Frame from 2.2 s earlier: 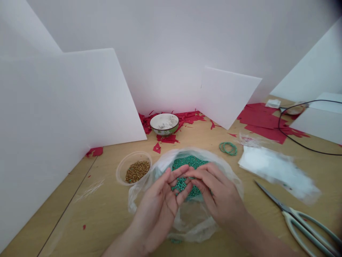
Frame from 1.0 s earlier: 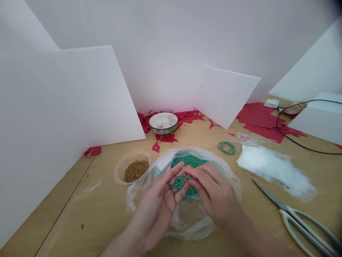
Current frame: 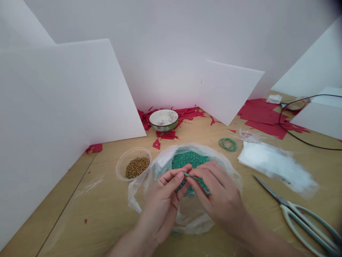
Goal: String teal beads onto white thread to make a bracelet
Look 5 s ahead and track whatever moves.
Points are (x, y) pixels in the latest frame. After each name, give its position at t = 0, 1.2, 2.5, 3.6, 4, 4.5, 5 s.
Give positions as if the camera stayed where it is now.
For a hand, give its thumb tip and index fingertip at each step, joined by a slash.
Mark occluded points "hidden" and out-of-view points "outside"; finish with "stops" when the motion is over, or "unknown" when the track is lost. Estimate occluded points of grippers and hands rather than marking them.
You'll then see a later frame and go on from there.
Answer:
white thread strung with teal beads: (177, 232) (175, 233) (176, 236) outside outside (176, 225) (174, 225)
left hand: (184, 172)/(186, 170) (171, 163)/(187, 162) (187, 165)/(187, 167) (168, 148)/(170, 157) (116, 111)/(120, 124) (63, 80)/(81, 87) (42, 63)/(67, 74)
right hand: (193, 178)/(191, 179) (194, 179)/(188, 177) (192, 169)/(192, 169) (187, 177)/(185, 185) (179, 186)/(178, 197) (174, 195)/(173, 206) (171, 197)/(171, 206)

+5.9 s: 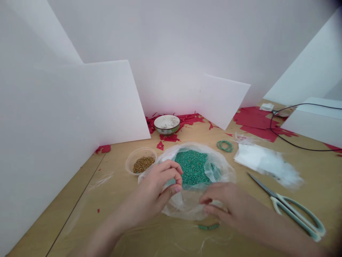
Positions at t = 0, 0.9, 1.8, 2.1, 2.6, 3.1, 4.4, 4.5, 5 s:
white thread strung with teal beads: (208, 227) (209, 221) (210, 220) (210, 219) (209, 220) (210, 220) (209, 219) (210, 219) (182, 165)
left hand: (181, 183)/(181, 190) (193, 153)/(194, 153) (197, 153)/(195, 151) (198, 153)/(196, 152) (191, 160)/(188, 169) (193, 163)/(191, 173) (195, 164)/(194, 168) (193, 163)/(192, 167) (184, 160)/(185, 164)

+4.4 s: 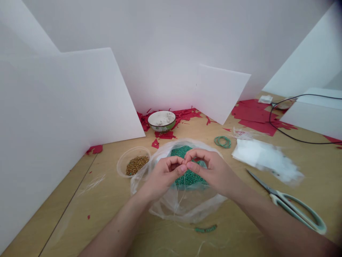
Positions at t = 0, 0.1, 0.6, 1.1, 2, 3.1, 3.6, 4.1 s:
white thread strung with teal beads: (206, 229) (206, 230) (175, 168) (175, 172) (195, 231) (171, 229) (171, 225) (171, 225)
left hand: (190, 166)/(189, 170) (188, 165)/(187, 169) (178, 162)/(179, 166) (181, 163)/(180, 169) (183, 229)/(184, 232) (170, 158)/(182, 160) (172, 160)/(185, 163) (174, 162)/(185, 163)
right hand: (187, 162)/(187, 165) (187, 154)/(186, 159) (214, 111)/(222, 115) (236, 99)/(247, 104) (198, 179)/(198, 177) (196, 168)/(193, 172) (198, 164)/(193, 165) (197, 166)/(194, 169)

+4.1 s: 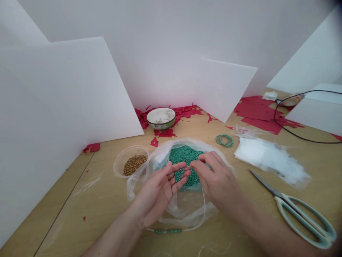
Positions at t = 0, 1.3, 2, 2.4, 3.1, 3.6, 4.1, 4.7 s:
left hand: (172, 163)/(184, 164) (169, 162)/(178, 160) (170, 163)/(181, 163) (168, 161)/(178, 161) stops
right hand: (197, 168)/(194, 171) (194, 170)/(185, 167) (193, 172)/(184, 164) (195, 172)/(187, 170) (190, 177)/(185, 176) (191, 177)/(185, 175) (193, 174)/(189, 169) (193, 174)/(182, 171)

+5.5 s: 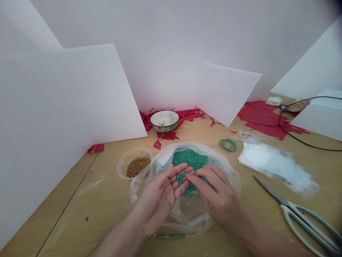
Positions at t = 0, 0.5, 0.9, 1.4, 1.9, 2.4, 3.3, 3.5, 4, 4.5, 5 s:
left hand: (174, 165)/(187, 165) (174, 165)/(185, 164) (172, 164)/(184, 163) (173, 165)/(185, 164) (174, 165)/(185, 164) (174, 166)/(187, 165) (186, 176)/(185, 173) (186, 176)/(186, 174) (188, 177)/(188, 174) (176, 168)/(186, 166) (175, 167)/(187, 167)
right hand: (197, 182)/(189, 179) (200, 180)/(191, 174) (201, 179)/(192, 174) (201, 180)/(192, 176) (201, 181)/(191, 177) (200, 183)/(190, 178) (191, 181)/(191, 173) (192, 180)/(192, 179) (194, 182)/(189, 181) (199, 174)/(194, 175) (199, 180)/(192, 179)

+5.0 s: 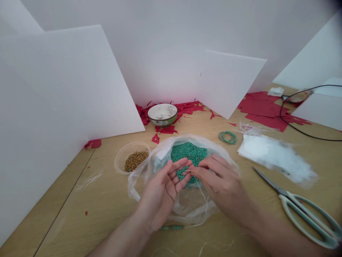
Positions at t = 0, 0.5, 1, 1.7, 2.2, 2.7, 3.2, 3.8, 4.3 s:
right hand: (198, 172)/(191, 172) (198, 173)/(192, 173) (194, 172)/(190, 175) (195, 171)/(187, 167) (196, 175)/(185, 172) (194, 177)/(183, 168) (195, 174)/(186, 174) (193, 176)/(185, 175) (195, 173)/(187, 172)

